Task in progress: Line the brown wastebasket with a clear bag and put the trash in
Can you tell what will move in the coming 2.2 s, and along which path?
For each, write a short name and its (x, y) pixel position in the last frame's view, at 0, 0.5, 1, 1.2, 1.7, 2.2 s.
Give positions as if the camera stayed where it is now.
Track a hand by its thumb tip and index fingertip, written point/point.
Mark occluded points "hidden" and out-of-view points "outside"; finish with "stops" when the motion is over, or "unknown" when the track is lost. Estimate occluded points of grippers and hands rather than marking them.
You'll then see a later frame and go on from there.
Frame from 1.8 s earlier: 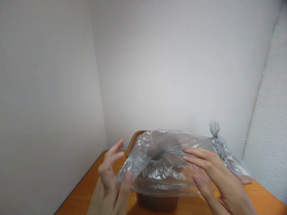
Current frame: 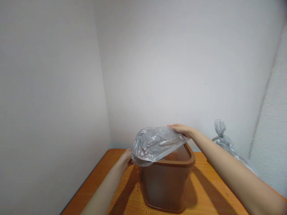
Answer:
clear plastic liner bag: (155, 145) (156, 145) (156, 146) (161, 152) (161, 157) (162, 160)
right hand: (166, 126)/(167, 133) (191, 146)/(187, 141) (185, 143)/(184, 144) (199, 158)/(197, 158) (198, 177)/(194, 173) (186, 144)/(185, 153)

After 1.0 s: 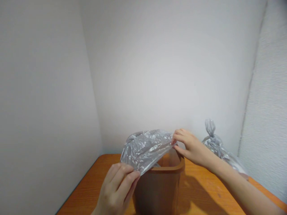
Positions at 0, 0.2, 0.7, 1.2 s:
clear plastic liner bag: (146, 151) (151, 157) (152, 162) (153, 165)
left hand: (135, 177)/(139, 177) (142, 191)/(147, 189) (140, 208)/(147, 204) (128, 143)/(132, 153)
right hand: (176, 146)/(175, 148) (190, 161)/(188, 161) (190, 181)/(186, 177) (176, 147)/(176, 157)

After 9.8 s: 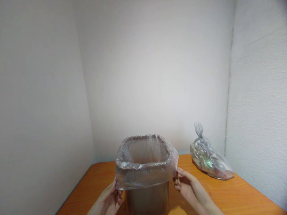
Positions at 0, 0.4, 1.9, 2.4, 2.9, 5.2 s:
clear plastic liner bag: (145, 162) (145, 163) hidden (148, 164) (147, 163) outside
brown wastebasket: (146, 178) (146, 178) (146, 178) (146, 178) (147, 176) outside

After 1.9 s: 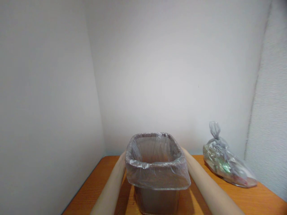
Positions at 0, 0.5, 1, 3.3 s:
clear plastic liner bag: hidden (156, 162) (156, 160) outside
brown wastebasket: (156, 176) (156, 176) (156, 174) outside

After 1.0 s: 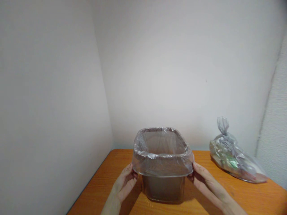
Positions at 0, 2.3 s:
clear plastic liner bag: (162, 153) (176, 202)
brown wastebasket: (162, 165) (179, 204)
left hand: (135, 167)/(134, 164) (142, 169)/(137, 177)

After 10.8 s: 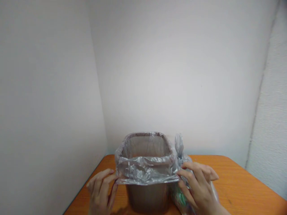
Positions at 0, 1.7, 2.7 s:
clear plastic liner bag: (146, 161) (146, 143) (116, 161)
left hand: (115, 180)/(117, 177) (134, 120)/(132, 120) (70, 203)/outside
right hand: (182, 179)/(177, 175) (159, 117)/(160, 121) (156, 137)/(155, 138)

